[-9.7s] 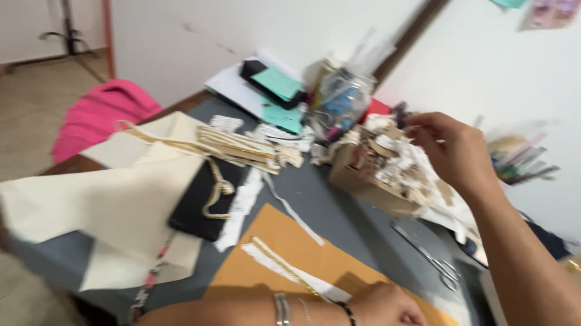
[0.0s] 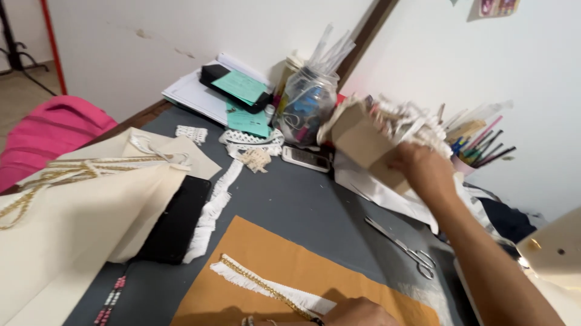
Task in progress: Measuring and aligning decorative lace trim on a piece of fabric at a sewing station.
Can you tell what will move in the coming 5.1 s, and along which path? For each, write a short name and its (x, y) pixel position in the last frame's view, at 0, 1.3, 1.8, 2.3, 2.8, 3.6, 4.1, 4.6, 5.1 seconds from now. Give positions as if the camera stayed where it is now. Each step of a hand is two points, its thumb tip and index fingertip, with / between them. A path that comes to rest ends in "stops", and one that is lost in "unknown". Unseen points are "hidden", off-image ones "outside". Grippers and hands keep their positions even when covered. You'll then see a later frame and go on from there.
white fringe trim with gold braid: (281, 294) (283, 303) (283, 304) (289, 299) (293, 298) stops
cardboard box of lace scraps: (386, 140) (407, 178) (413, 182) stops
left hand: outside outside outside (401, 321)/outside (386, 284)/(386, 289) (385, 292)/(386, 296) (387, 292)/(383, 297) (385, 296)/(371, 304) (386, 291)/(375, 300)
right hand: (393, 161)/(396, 159) (403, 189)/(412, 185) (327, 190)/(328, 191) (419, 227)/(410, 212) (428, 301)/(423, 295) (411, 307)/(410, 302) (408, 307)/(407, 302) (404, 305)/(406, 299) (408, 307)/(410, 298)

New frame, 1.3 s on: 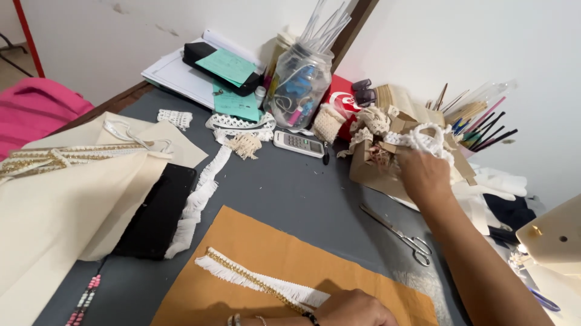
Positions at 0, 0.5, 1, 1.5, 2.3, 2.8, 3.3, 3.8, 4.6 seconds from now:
white fringe trim with gold braid: (277, 289) (277, 290) (283, 285) (286, 285) (287, 287) (288, 287) (287, 287) (290, 288) (293, 289)
left hand: outside outside (397, 304)/(392, 311) (382, 268)/(382, 273) (381, 276)/(382, 280) (383, 276)/(378, 281) (380, 280)/(366, 288) (381, 275)/(370, 284) (388, 282)/(389, 286)
right hand: (400, 171)/(410, 166) (322, 173)/(323, 173) (418, 210)/(408, 195) (425, 285)/(420, 279) (407, 290)/(406, 286) (404, 291)/(403, 286) (400, 289)/(402, 283) (404, 290)/(406, 281) (405, 295)/(405, 285)

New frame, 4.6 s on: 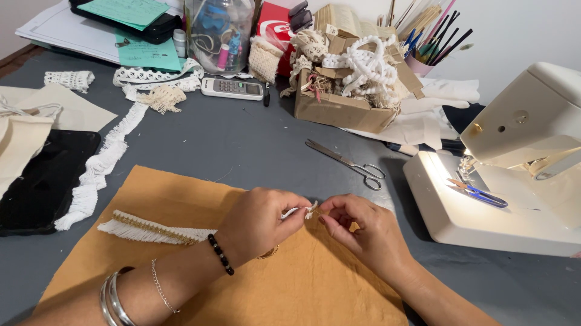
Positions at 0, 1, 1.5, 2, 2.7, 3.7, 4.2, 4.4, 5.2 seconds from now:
left hand: (304, 211)/(310, 215) (311, 216)/(300, 225) (307, 214)/(312, 214) (307, 223)/(315, 228) (311, 227)/(318, 231) (314, 230)/(323, 233) (312, 224)/(318, 221) (313, 222)/(320, 219) (306, 222)/(311, 220)
right hand: (324, 221)/(323, 211) (323, 217)/(324, 209) (326, 212)/(327, 211) (324, 223)/(323, 219) (327, 230)/(331, 224) (327, 246)/(336, 224) (336, 221)/(329, 224) (331, 227)/(324, 228) (338, 216)/(342, 222)

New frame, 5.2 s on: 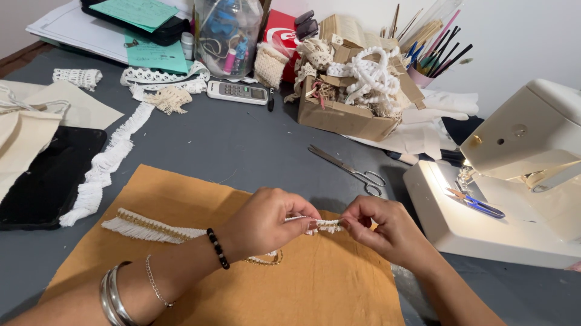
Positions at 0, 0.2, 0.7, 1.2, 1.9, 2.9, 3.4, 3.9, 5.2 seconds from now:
white fringe trim with gold braid: (195, 235) (195, 236) (208, 238) (196, 237) (265, 252) (309, 225) (308, 223) (306, 221) (269, 271)
left hand: (311, 227)/(316, 225) (311, 227)/(312, 233) (317, 233)/(313, 239) (306, 229)/(309, 227) (308, 230)/(314, 222) (317, 240)/(307, 237) (311, 222)/(293, 224) (323, 232)/(320, 208) outside/(262, 306)
right hand: (342, 222)/(346, 228) (338, 224)/(339, 232) (337, 230)/(339, 236) (343, 222)/(344, 229) (362, 212)/(359, 200) (402, 189)/(399, 183) (409, 189)/(406, 183) (414, 193)/(411, 185) (389, 312)/(380, 300)

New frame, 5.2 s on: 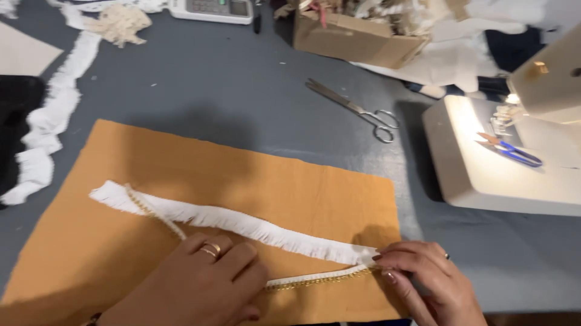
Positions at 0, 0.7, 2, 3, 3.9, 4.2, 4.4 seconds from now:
white fringe trim with gold braid: (259, 233) (252, 227) (249, 222) (246, 220) (242, 223) (253, 224) (226, 219)
left hand: (258, 299)/(252, 268) (213, 218)/(208, 224) (215, 209)/(189, 224) (213, 205)/(199, 197) (200, 210)/(177, 210) (188, 202)/(213, 188) (265, 259)/(291, 238)
right hand: (389, 275)/(380, 262) (382, 267)/(370, 253) (345, 262)/(323, 231) (322, 249)/(302, 229) (323, 254)/(303, 229) (325, 256)/(303, 231) (338, 263)/(328, 234)

